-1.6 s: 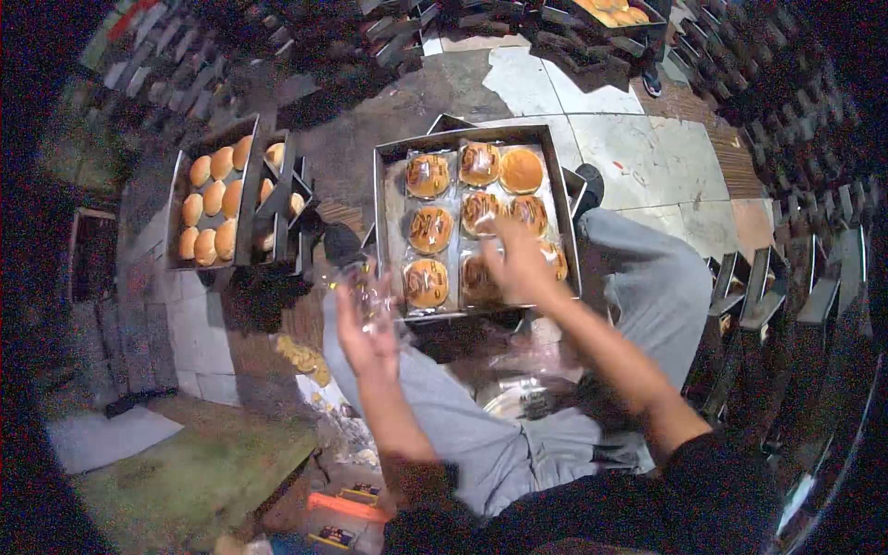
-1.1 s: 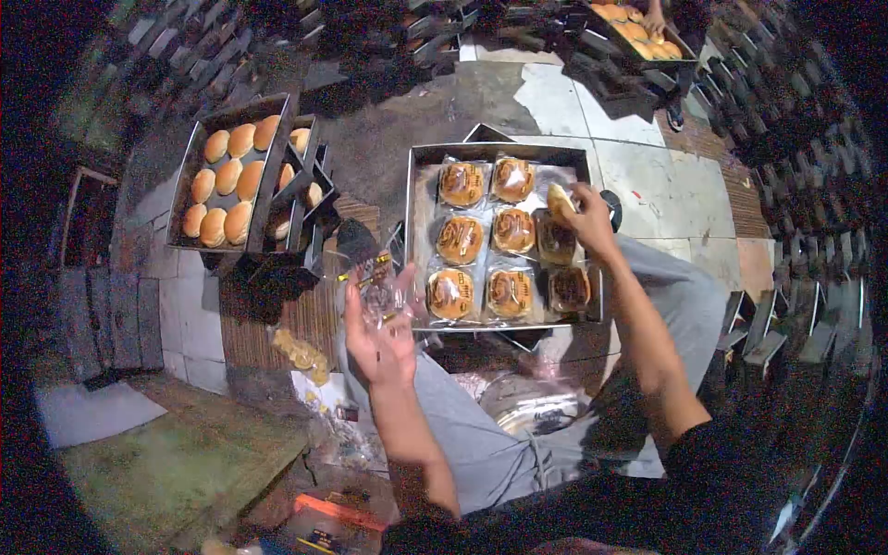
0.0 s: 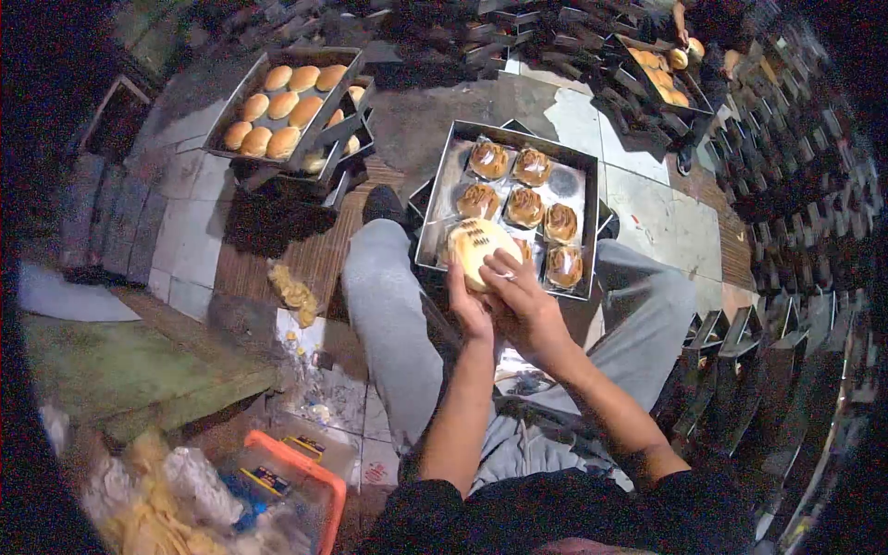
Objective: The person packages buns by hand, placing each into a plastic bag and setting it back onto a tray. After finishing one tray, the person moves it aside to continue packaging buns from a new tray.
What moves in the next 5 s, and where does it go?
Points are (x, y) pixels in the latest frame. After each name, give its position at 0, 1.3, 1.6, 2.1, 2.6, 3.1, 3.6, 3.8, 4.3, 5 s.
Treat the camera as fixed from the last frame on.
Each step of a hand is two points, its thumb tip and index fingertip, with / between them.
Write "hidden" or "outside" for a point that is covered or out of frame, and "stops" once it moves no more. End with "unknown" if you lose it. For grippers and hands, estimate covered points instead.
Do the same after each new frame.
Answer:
metal tray of wrapped buns: (511, 208) (511, 208) (511, 208) (511, 208) (511, 208) (498, 209) (839, 247) hidden hidden hidden
round golden bun: (481, 251) (463, 356) (472, 347) (439, 334) (576, 199) (581, 183) hidden hidden hidden hidden
clear printed plastic bag: (476, 246) (445, 342) (463, 344) (425, 329) (570, 200) (576, 183) hidden hidden hidden hidden
left hand: (443, 259)/(470, 237) (409, 343)/(407, 334) (403, 328)/(393, 330) (416, 359)/(403, 355) (504, 259)/(496, 237) (496, 310)/(479, 308) (491, 319)/(477, 309) (497, 327)/(485, 312) (516, 365)/(499, 356) (527, 388)/(524, 378)
right hand: (492, 315)/(481, 274) (491, 332)/(491, 317) (503, 310)/(505, 303) (455, 311)/(451, 321) (594, 207)/(589, 212) (564, 294)/(561, 288) (808, 375)/(812, 390) unknown

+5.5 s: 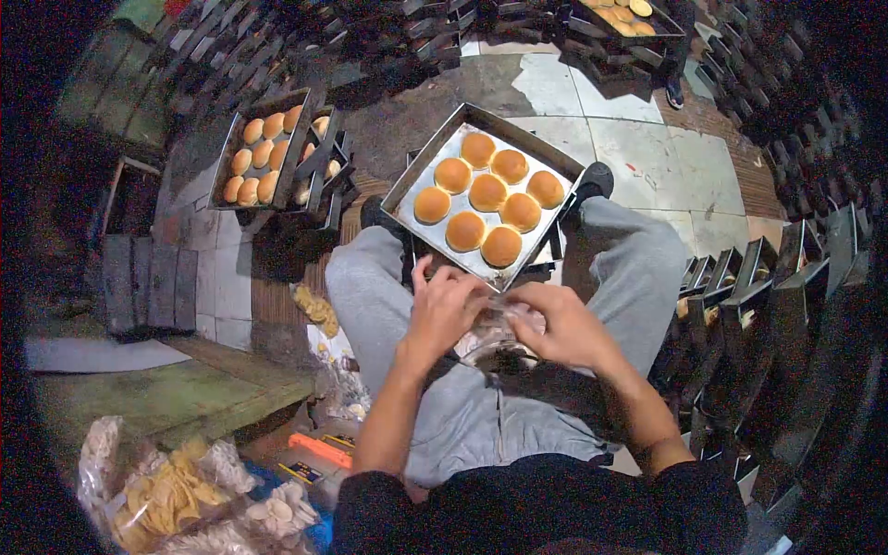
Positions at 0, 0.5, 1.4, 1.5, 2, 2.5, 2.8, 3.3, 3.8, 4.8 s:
round golden bun: (431, 205) (431, 205) (447, 219) (485, 225) (394, 265) (410, 235) (387, 244) (382, 320) (394, 307) (419, 294)
clear printed plastic bag: (499, 319) (437, 242) (363, 231) (368, 234) (380, 227) (420, 232) (397, 243) (391, 314) (404, 303) (420, 294)
left hand: (483, 309)/(485, 292) (410, 244)/(410, 227) (315, 225)/(331, 210) (317, 224)/(335, 211) (343, 235)/(374, 217) (385, 241)/(409, 222) (348, 249)/(381, 226) (346, 323)/(339, 315) (332, 303)/(330, 306) (404, 328)/(386, 314)
right hand: (516, 325)/(508, 294) (422, 322)/(415, 263) (460, 217)/(457, 203) (483, 217)/(487, 212) (414, 303)/(388, 270) (408, 292)/(408, 280) (444, 324)/(443, 315) (390, 320)/(383, 311) (403, 256)/(407, 259) (429, 277)/(423, 284)

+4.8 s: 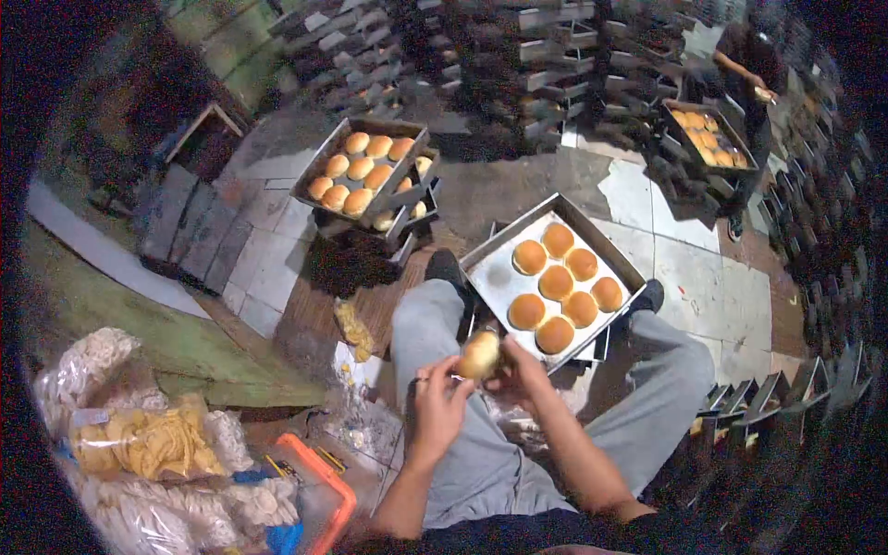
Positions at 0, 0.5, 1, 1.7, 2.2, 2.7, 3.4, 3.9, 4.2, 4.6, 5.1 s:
round golden bun: (480, 355) (507, 282) (497, 273) stops
clear printed plastic bag: (480, 355) (507, 282) (497, 273) stops
round golden bun: (526, 312) (526, 312) (526, 312) (526, 312) (526, 312) (526, 312) (521, 314) (540, 332) (500, 325) (517, 306) (487, 315)
clear printed plastic bag: hidden hidden hidden (540, 410) (560, 399) (559, 359) (447, 272) (461, 278) (490, 285) (519, 303) (491, 317)
left hand: (467, 381)/(454, 363) (520, 337)/(512, 318) (535, 424)/(537, 406) (546, 401)/(540, 397) (554, 393)/(549, 385) (568, 419)/(581, 395) (432, 240)/(437, 233) (448, 256)/(451, 243) (471, 274)/(483, 262) (501, 307)/(513, 296) (450, 297)/(481, 286)
right hand: (501, 344)/(490, 348) (522, 285)/(530, 293) (537, 434)/(552, 408) (550, 400)/(557, 396) (580, 384)/(584, 377) (526, 410)/(546, 352) (516, 308)/(516, 305) (558, 327)/(548, 323) (509, 367)/(513, 327) (515, 353)/(511, 318) (520, 436)/(517, 429)

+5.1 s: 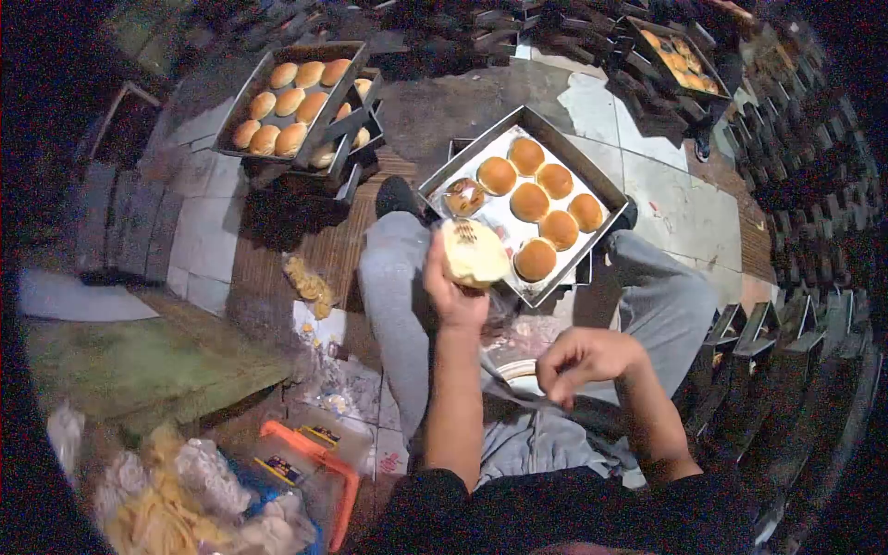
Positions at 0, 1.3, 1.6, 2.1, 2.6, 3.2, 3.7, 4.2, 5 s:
round golden bun: (473, 253) (481, 322) (462, 321) (478, 345) (442, 326) (486, 225) (485, 226) (496, 225) (498, 231)
clear printed plastic bag: (473, 253) (477, 315) (462, 319) (478, 336) (441, 325) (486, 225) (485, 226) (496, 225) (498, 231)
left hand: (430, 240)/(466, 219) (452, 326)/(437, 327) (431, 364)/(421, 361) (431, 317)/(412, 320) (448, 363)/(424, 343) (522, 324)/(515, 304) (528, 340)/(518, 324) (533, 334)/(522, 315) (517, 309)/(511, 286)
right hand: (549, 402)/(541, 393) (529, 286)/(525, 288) (505, 340)/(504, 339) (504, 295)/(506, 292) (477, 309)/(471, 323) (516, 254)/(526, 255) (490, 246)/(508, 219) (492, 243)/(506, 209) (463, 206)/(476, 188)

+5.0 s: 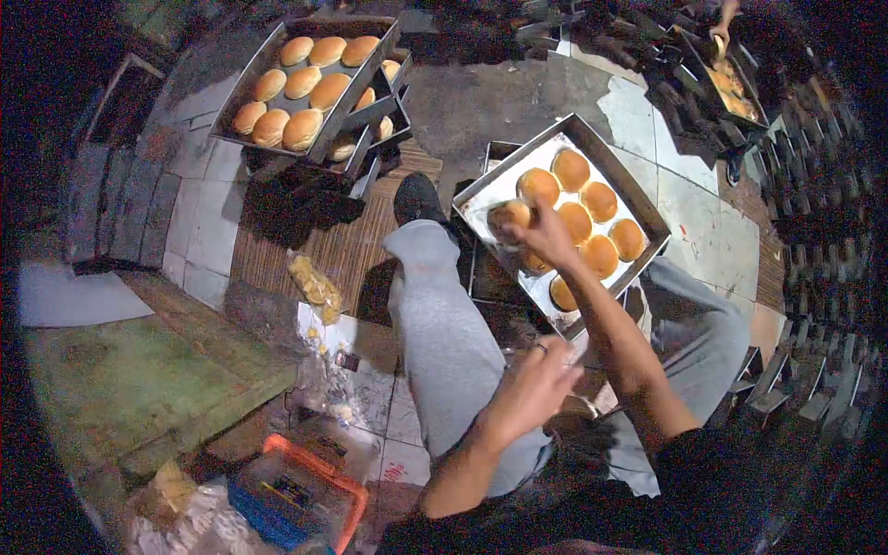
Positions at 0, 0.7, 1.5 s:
round golden bun: (509, 218) (630, 336) (536, 398)
clear printed plastic bag: (509, 218) (630, 336) (536, 398)
left hand: (571, 369)/(566, 341) (616, 393)/(604, 376) (498, 446)/(490, 444)
right hand: (508, 230)/(522, 208) (660, 374)/(652, 367) (612, 405)/(612, 397)

